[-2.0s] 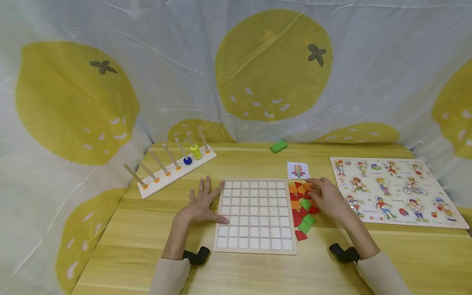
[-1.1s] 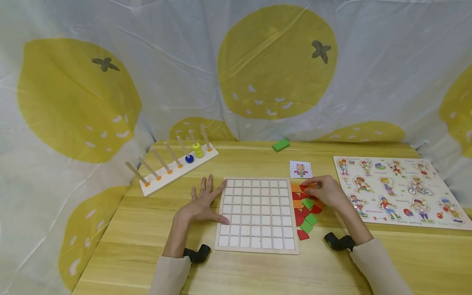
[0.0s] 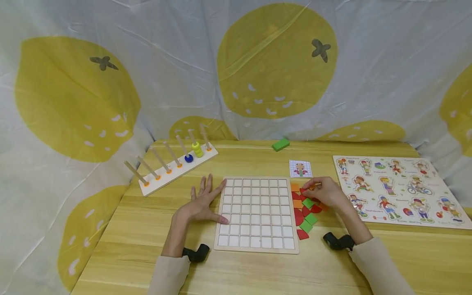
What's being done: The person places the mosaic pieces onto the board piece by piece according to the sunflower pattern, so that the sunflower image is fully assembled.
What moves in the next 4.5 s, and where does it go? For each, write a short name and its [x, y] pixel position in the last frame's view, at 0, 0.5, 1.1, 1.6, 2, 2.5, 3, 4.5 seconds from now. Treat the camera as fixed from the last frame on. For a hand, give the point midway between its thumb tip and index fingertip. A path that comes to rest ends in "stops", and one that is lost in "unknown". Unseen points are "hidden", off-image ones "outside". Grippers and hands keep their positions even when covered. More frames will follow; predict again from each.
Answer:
red triangle tile: [302, 190] [302, 189] [304, 187] [304, 188] [303, 187] [281, 189] [265, 192] [264, 192]
right hand: [299, 192] [299, 190] [300, 188] [300, 189] [299, 189] [276, 191] [260, 194] [260, 191]

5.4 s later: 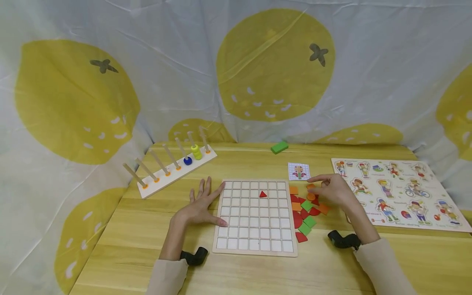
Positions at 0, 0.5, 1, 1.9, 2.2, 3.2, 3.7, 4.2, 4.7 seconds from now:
orange square tile: [310, 188] [310, 188] [303, 189] [302, 191] [302, 191] [284, 188] [259, 192] [256, 193] [254, 194]
right hand: [303, 188] [307, 188] [299, 190] [300, 193] [300, 193] [282, 189] [257, 194] [252, 194] [251, 195]

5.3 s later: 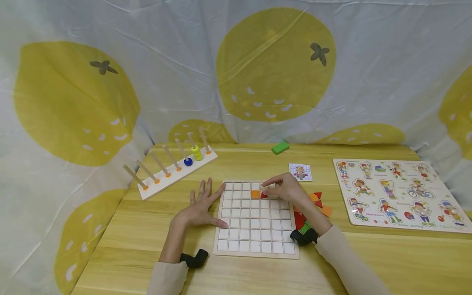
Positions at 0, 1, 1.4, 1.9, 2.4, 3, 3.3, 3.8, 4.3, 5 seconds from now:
red triangle tile: hidden [303, 201] [303, 195] [304, 193] [303, 194] [303, 195] [303, 195] [302, 192] [297, 189] [248, 193]
right hand: [259, 190] [299, 200] [300, 195] [298, 195] [299, 196] [301, 197] [301, 197] [299, 194] [294, 191] [245, 194]

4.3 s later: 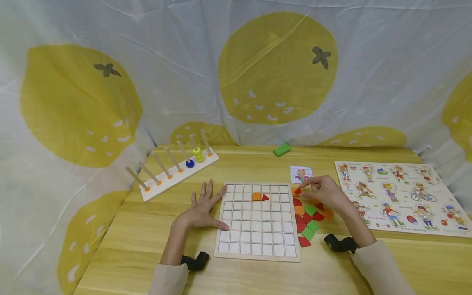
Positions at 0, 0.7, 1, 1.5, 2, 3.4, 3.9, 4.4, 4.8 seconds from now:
red triangle tile: [298, 191] [249, 195] stops
orange square tile: [296, 192] [296, 192] [296, 192] [296, 192] [296, 192] [296, 192] [298, 193] [300, 194] [273, 203]
right hand: [295, 193] [246, 196] [244, 198] [243, 198] [243, 198] [297, 193] [294, 195] [295, 196] [268, 204]

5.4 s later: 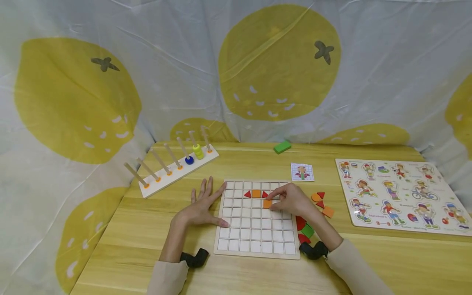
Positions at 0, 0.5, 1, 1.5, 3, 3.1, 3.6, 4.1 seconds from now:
orange round tile: hidden hidden hidden hidden [311, 198] [310, 198] [296, 198] [260, 202]
right hand: [264, 205] [262, 205] [262, 204] [265, 200] [307, 199] [306, 200] [291, 200] [255, 204]

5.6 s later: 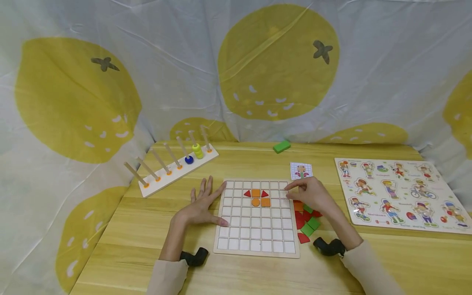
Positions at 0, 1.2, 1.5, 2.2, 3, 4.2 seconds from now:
red triangle tile: hidden [315, 194] [313, 194] [305, 193] [267, 211] [265, 210]
right hand: [282, 194] [311, 196] [309, 197] [299, 197] [262, 214] [264, 208]

